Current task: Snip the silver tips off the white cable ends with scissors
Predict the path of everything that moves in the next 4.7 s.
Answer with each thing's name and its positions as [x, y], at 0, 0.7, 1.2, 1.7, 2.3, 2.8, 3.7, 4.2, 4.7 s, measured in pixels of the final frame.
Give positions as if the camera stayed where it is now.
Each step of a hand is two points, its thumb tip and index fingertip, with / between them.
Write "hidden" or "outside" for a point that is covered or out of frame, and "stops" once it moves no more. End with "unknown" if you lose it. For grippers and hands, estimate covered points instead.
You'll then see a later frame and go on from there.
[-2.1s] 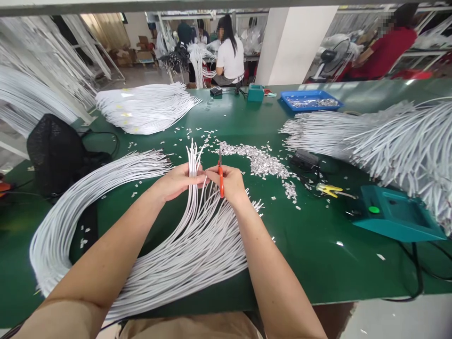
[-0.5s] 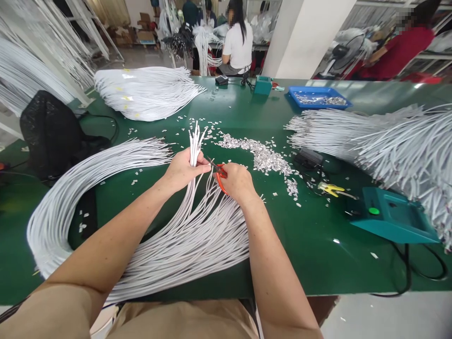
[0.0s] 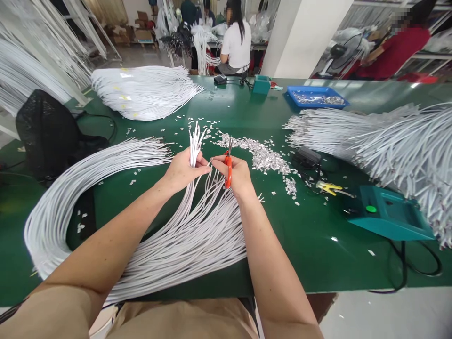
red-handled scissors: [229, 162] [240, 158] [232, 159] [230, 166] [218, 168] [218, 167] [231, 160] [233, 160] [236, 160]
left hand: [212, 169]/[200, 162] [213, 164]/[214, 162] [215, 163]/[213, 163] [213, 164]/[201, 159] [209, 164]/[200, 160] [208, 163]/[199, 158] [211, 164]/[200, 162] [212, 166]/[200, 162] [213, 168]/[207, 164]
right hand: [214, 160]/[212, 161] [229, 151]/[226, 152] [218, 156]/[216, 160] [218, 160]/[217, 163] [218, 168]/[220, 175] [216, 168]/[219, 175] [215, 158]/[212, 157] [216, 153]/[215, 160] [226, 154]/[222, 158]

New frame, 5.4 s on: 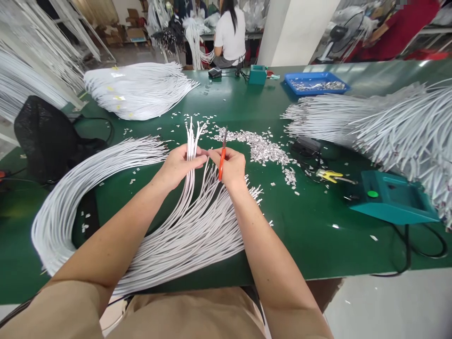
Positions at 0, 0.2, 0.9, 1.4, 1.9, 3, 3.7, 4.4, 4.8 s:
red-handled scissors: [223, 154] [225, 153] [216, 164] [216, 164] [223, 162] [241, 149] [229, 152] [218, 163] [214, 163]
left hand: [207, 158]/[202, 154] [206, 158]/[195, 154] [206, 159]/[198, 156] [202, 156]/[196, 156] [203, 158]/[196, 156] [209, 154]/[212, 157] [211, 154]/[207, 151] [206, 157]/[195, 150] [205, 158]/[196, 151]
right hand: [209, 151]/[210, 156] [209, 148]/[211, 160] [213, 164]/[219, 171] [215, 163]/[220, 170] [212, 159]/[214, 164] [228, 141]/[226, 145] [210, 145]/[214, 156] [209, 161]/[214, 166] [211, 164]/[217, 172]

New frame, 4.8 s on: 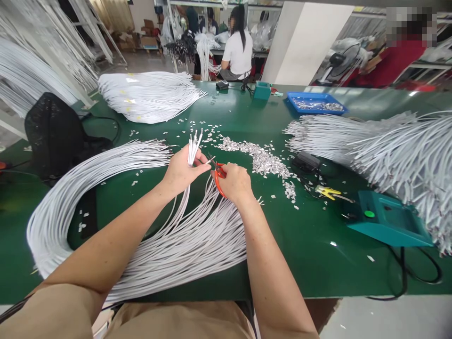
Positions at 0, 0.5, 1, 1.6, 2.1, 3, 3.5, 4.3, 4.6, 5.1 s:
red-handled scissors: [218, 171] [218, 171] [219, 171] [231, 164] [232, 164] [244, 161] [239, 164] [219, 171] [218, 170] [233, 165]
small bunch of white cables: [191, 159] [192, 158] [193, 160] [195, 161] [198, 163] [201, 160] [199, 161] [193, 157] stops
left hand: [210, 167]/[201, 159] [210, 165]/[201, 159] [210, 167]/[203, 164] [212, 169]/[202, 163] [213, 166]/[205, 164] [213, 158]/[211, 161] [219, 169]/[205, 164] [212, 165]/[207, 162] [212, 166]/[201, 161] [213, 164]/[202, 160]
right hand: [215, 172]/[219, 181] [215, 171]/[220, 178] [216, 170]/[221, 179] [214, 161]/[214, 162] [215, 161]/[215, 162] [229, 150]/[229, 164] [226, 151]/[225, 169] [216, 169]/[220, 177] [215, 169]/[220, 179] [217, 162]/[216, 166]

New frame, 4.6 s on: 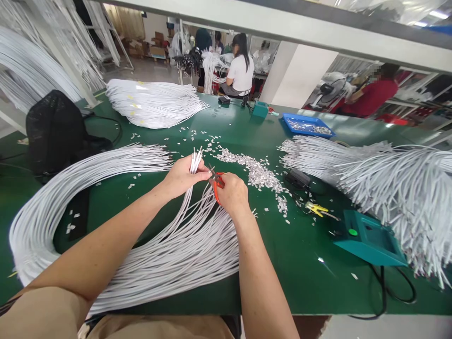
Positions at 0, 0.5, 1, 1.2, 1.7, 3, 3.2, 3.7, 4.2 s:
red-handled scissors: [216, 180] [231, 176] [230, 175] [234, 176] [239, 173] [221, 177] [219, 179] [219, 179] [234, 174]
left hand: [211, 176]/[202, 170] [213, 174]/[202, 169] [214, 174]/[204, 174] [215, 176]/[203, 175] [212, 167]/[212, 170] stops
right hand: [214, 179]/[218, 188] [217, 173]/[215, 176] [215, 171]/[214, 175] [222, 168]/[221, 172] [232, 166]/[231, 165] [217, 177]/[217, 182] [219, 178]/[219, 183] [215, 179]/[218, 183] [218, 168]/[217, 170]

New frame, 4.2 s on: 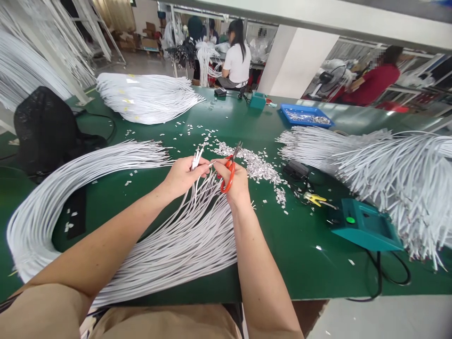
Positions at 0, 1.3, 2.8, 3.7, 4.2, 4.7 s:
red-handled scissors: [230, 166] [229, 167] [216, 173] [227, 166] [241, 166] [230, 167]
left hand: [210, 167]/[210, 165] [213, 170]/[210, 168] [206, 167]/[199, 165] [213, 169]/[198, 168] [212, 167]/[215, 168] [213, 169]/[211, 163]
right hand: [214, 161]/[213, 163] [213, 162]/[211, 163] [216, 173]/[217, 179] [210, 163]/[209, 165] [231, 156]/[228, 155] [215, 159]/[217, 167]

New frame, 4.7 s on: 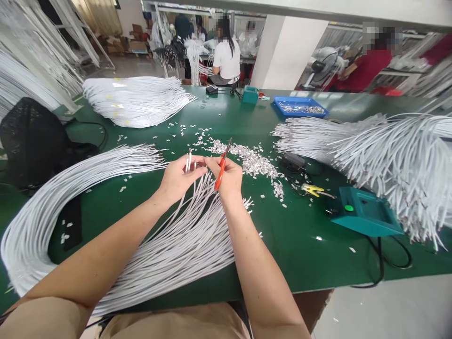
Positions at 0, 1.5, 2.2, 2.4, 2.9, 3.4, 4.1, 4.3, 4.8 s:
red-handled scissors: [222, 165] [218, 172] [224, 163] [222, 164] [225, 163] [220, 164] [209, 175] [209, 174] [222, 165]
left hand: [206, 168]/[204, 162] [198, 163]/[201, 162] [203, 167]/[202, 162] [204, 166]/[205, 156] [204, 169]/[207, 163] [205, 168]/[198, 164] [197, 167]/[191, 162] stops
right hand: [206, 157]/[210, 165] [207, 167]/[206, 171] [206, 160]/[207, 161] [205, 160]/[206, 163] [216, 156]/[213, 156] [203, 163]/[203, 167] [209, 173]/[212, 181] [207, 173]/[211, 181] [207, 162]/[204, 165]

